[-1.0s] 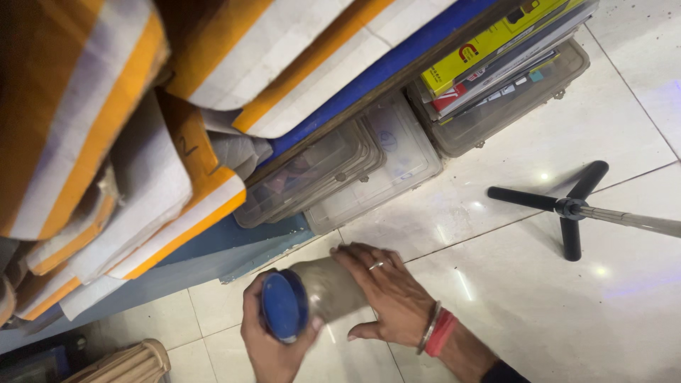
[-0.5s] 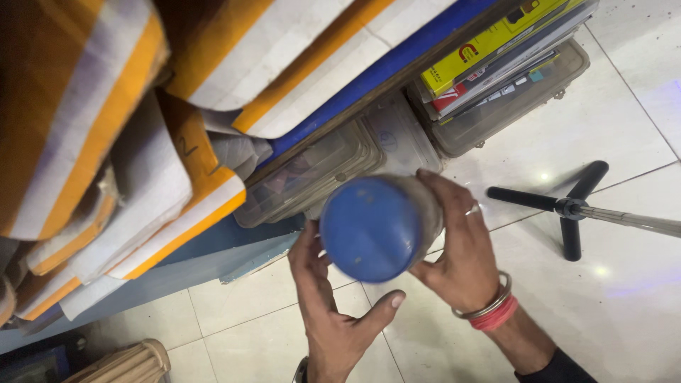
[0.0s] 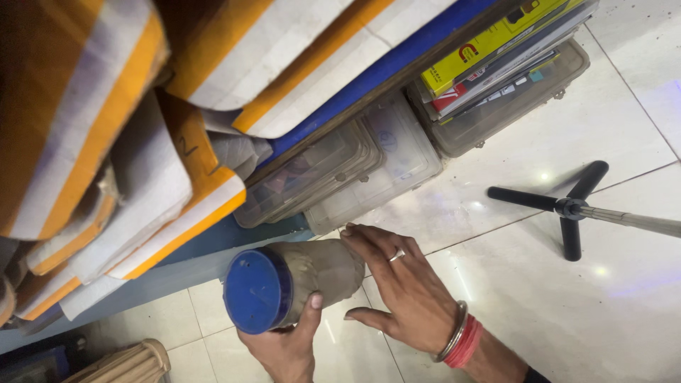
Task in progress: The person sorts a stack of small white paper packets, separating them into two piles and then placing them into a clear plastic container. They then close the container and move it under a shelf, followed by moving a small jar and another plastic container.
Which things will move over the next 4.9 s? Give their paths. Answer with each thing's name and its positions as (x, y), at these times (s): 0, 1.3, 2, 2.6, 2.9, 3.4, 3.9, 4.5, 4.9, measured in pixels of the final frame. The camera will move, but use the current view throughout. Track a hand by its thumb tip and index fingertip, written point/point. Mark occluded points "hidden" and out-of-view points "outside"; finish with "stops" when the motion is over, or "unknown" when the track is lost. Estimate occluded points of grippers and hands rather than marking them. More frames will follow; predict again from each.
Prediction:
small jar with blue lid: (292, 282) (280, 296) (434, 153) (408, 130) (397, 115) (396, 109) stops
grey translucent plastic container with latches: (511, 106) (511, 106) (511, 106) (511, 106) (511, 106) (511, 106) (511, 106) (511, 106) (521, 93)
left hand: (323, 297)/(278, 276) (322, 344)/(309, 295) (381, 259)/(330, 220) (336, 224)/(295, 192) (335, 227)/(293, 192) (337, 226)/(294, 192) (372, 226)/(334, 202) (461, 172)/(463, 145) (456, 151)/(458, 127)
right hand: (350, 319)/(349, 232) (308, 343)/(298, 249) (407, 202)/(472, 145) (402, 174)/(418, 127) (398, 153)/(391, 103) (395, 134)/(373, 95) (515, 322)/(490, 296) (605, 121)/(621, 72) (562, 113)/(583, 65)

